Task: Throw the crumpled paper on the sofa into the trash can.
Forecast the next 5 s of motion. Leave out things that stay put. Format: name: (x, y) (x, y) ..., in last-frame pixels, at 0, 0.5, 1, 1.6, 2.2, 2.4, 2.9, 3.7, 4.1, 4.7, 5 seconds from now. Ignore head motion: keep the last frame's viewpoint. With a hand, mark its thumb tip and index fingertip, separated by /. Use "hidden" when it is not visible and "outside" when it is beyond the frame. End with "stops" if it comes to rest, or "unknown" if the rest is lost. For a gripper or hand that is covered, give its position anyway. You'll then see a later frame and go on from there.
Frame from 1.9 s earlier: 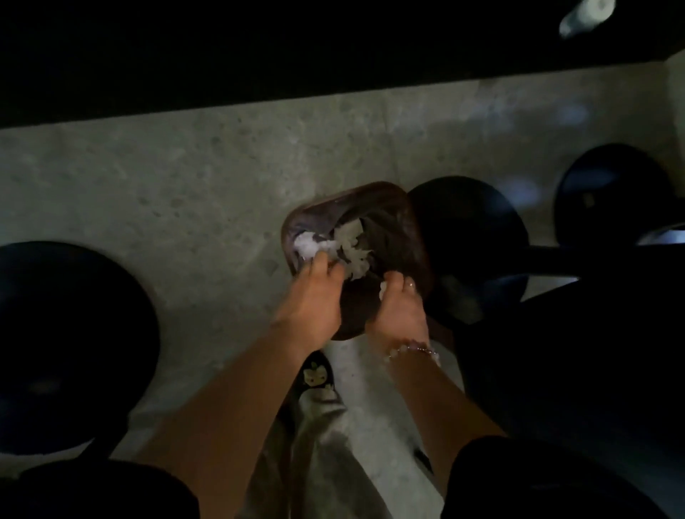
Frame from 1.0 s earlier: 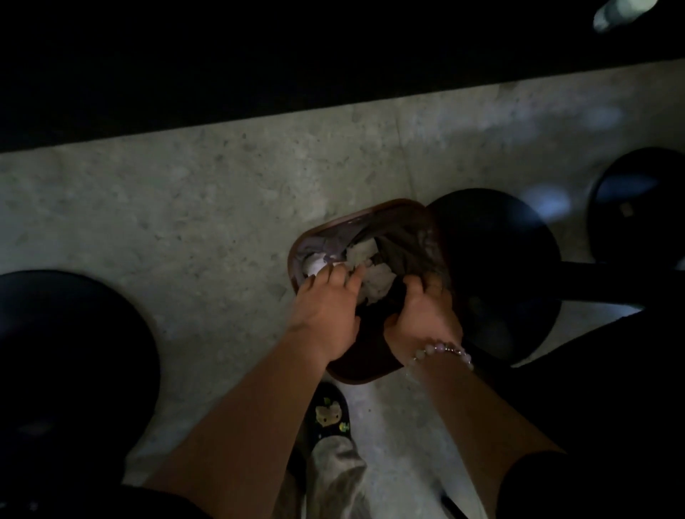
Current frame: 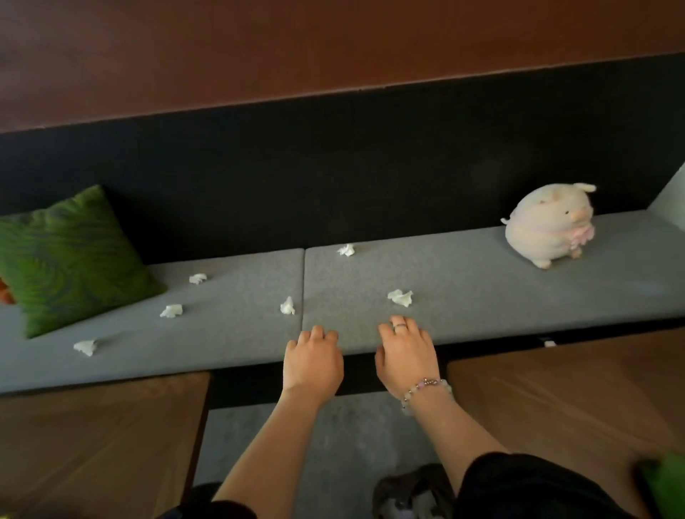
crumpled white paper: (287, 306) (287, 306) hidden hidden hidden hidden (291, 304) (325, 298) (333, 292) hidden hidden
crumpled white paper: (400, 297) (400, 297) (400, 297) (400, 297) (400, 297) (400, 297) (400, 297) (399, 297) (380, 301) hidden hidden
left hand: (338, 341)/(335, 329) (304, 248)/(303, 251) (290, 228)/(290, 231) (286, 236)/(286, 240) (296, 268)/(292, 270) (297, 285)/(290, 280) (293, 315)/(293, 306) (326, 300)/(325, 301) (335, 294)/(333, 294) (329, 286)/(327, 283) (319, 283)/(320, 283)
right hand: (375, 343)/(375, 327) (333, 249)/(336, 249) (319, 230)/(324, 229) (320, 233)/(325, 232) (344, 260)/(348, 261) (349, 273)/(354, 276) (343, 309)/(348, 311) (382, 295)/(398, 293) (378, 299)/(384, 296) (350, 289)/(352, 289) (338, 280)/(339, 281)

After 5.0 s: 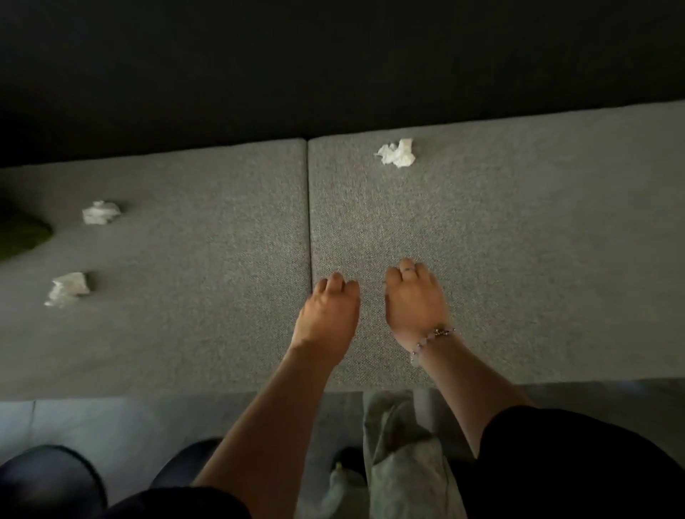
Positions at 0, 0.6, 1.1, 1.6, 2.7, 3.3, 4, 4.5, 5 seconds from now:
left hand: (351, 295)/(352, 285) (235, 502)/(249, 451) outside outside outside outside outside outside outside
right hand: (395, 283)/(394, 275) outside/(319, 498) outside outside/(286, 494) outside outside outside outside unknown

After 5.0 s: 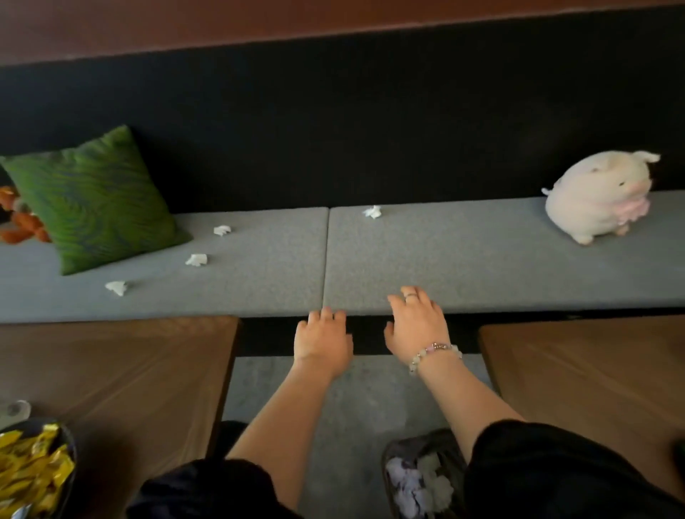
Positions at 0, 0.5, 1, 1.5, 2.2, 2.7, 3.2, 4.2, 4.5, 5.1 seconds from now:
left hand: (351, 330)/(341, 306) (307, 272)/(302, 258) (276, 241)/(274, 234) (268, 207)/(264, 201) (286, 212)/(281, 214) (272, 232)/(268, 234) (240, 231)/(230, 222) (277, 227)/(277, 228) (308, 218)/(308, 219) (317, 222)/(318, 221)
right hand: (386, 318)/(387, 292) (341, 272)/(345, 260) (307, 239)/(311, 229) (296, 201)/(299, 195) (309, 195)/(310, 192) (292, 220)/(292, 219) (303, 246)/(301, 239) (314, 239)/(313, 229) (325, 236)/(326, 227) (359, 221)/(369, 218)

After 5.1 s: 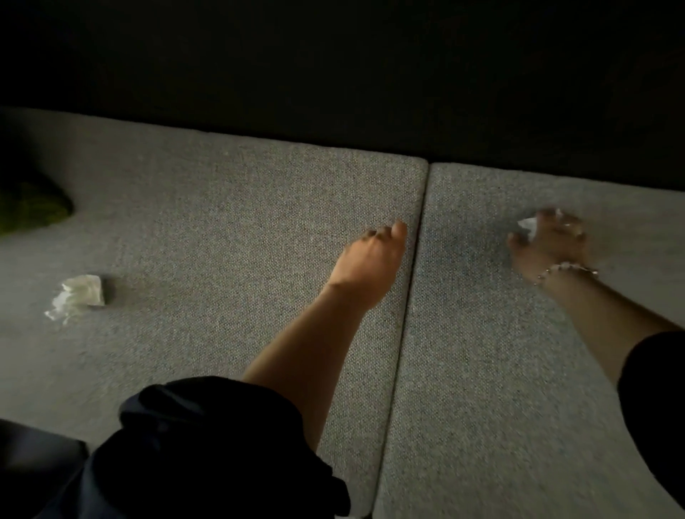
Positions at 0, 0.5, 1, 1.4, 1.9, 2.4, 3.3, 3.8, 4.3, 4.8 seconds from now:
crumpled white paper: (535, 225) (483, 246) (485, 250) (494, 262) hidden hidden hidden hidden hidden hidden
left hand: (393, 240)/(396, 233) (408, 251)/(407, 243) (428, 282)/(420, 266) (411, 288)/(412, 257) outside/(409, 395) unknown
right hand: (511, 232)/(541, 216) (502, 251)/(501, 237) (495, 255)/(494, 237) (500, 276)/(491, 242) unknown

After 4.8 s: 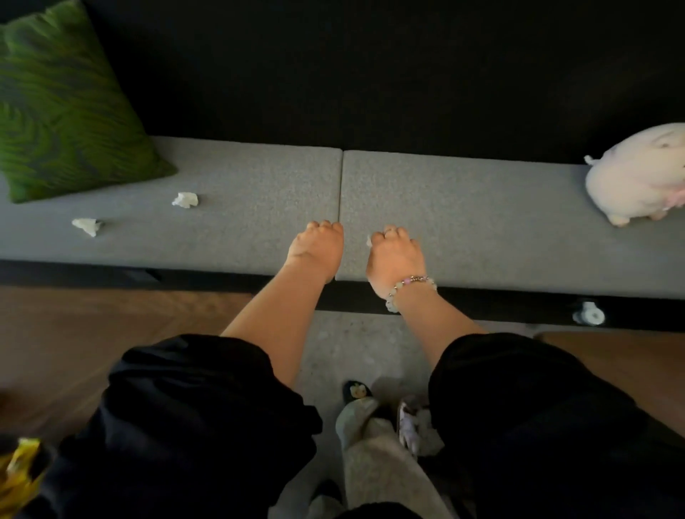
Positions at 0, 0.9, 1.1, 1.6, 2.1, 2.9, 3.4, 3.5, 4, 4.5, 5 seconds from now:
crumpled white paper: (369, 241) (448, 395) (449, 418) (435, 460) (430, 439) hidden hidden hidden hidden hidden hidden
left hand: (320, 252)/(329, 227) (410, 402)/(418, 371) (416, 416)/(420, 401) (417, 443)/(419, 430) (423, 452)/(419, 421) (334, 364)/(327, 354) (179, 341)/(170, 327) (152, 324)/(148, 314) (129, 278)/(126, 278) (156, 224)/(158, 232) (141, 188)/(144, 201)
right hand: (377, 254)/(373, 236) (453, 410)/(453, 386) (450, 429)/(453, 413) (439, 471)/(440, 447) (434, 473)/(447, 443) (365, 383)/(362, 355) (234, 329)/(233, 307) (206, 317)/(209, 296) (162, 279)/(162, 262) (181, 195)/(178, 190) (181, 161)/(179, 159)

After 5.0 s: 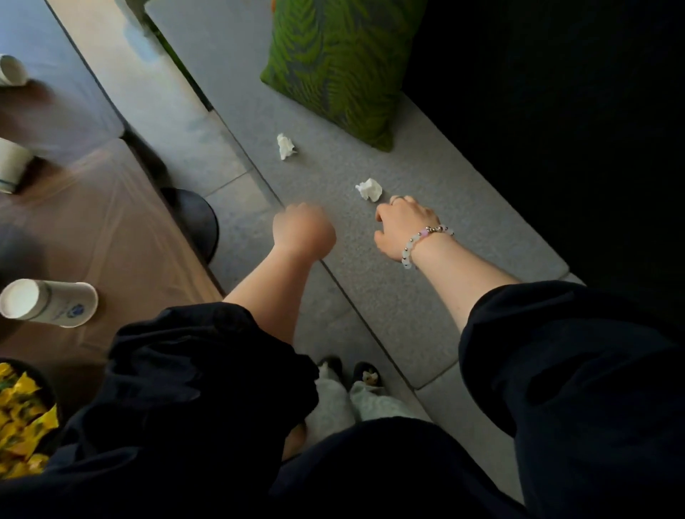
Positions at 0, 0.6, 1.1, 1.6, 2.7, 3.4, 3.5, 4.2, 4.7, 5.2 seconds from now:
left hand: (319, 220)/(314, 227) (298, 178)/(296, 184) (299, 158)/(296, 153) (304, 149)/(296, 126) (307, 172)/(303, 168) (325, 183)/(321, 183) (328, 184)/(324, 186) (326, 185)/(319, 176) (250, 277)/(254, 259) (372, 422)/(378, 395)
right hand: (377, 224)/(380, 210) (356, 189)/(359, 182) (353, 181)/(358, 166) (363, 190)/(362, 178) (349, 177)/(355, 179) (366, 174)/(370, 174) (368, 177)/(371, 176) (360, 203)/(367, 197) (312, 324)/(325, 308) (417, 495)/(430, 473)

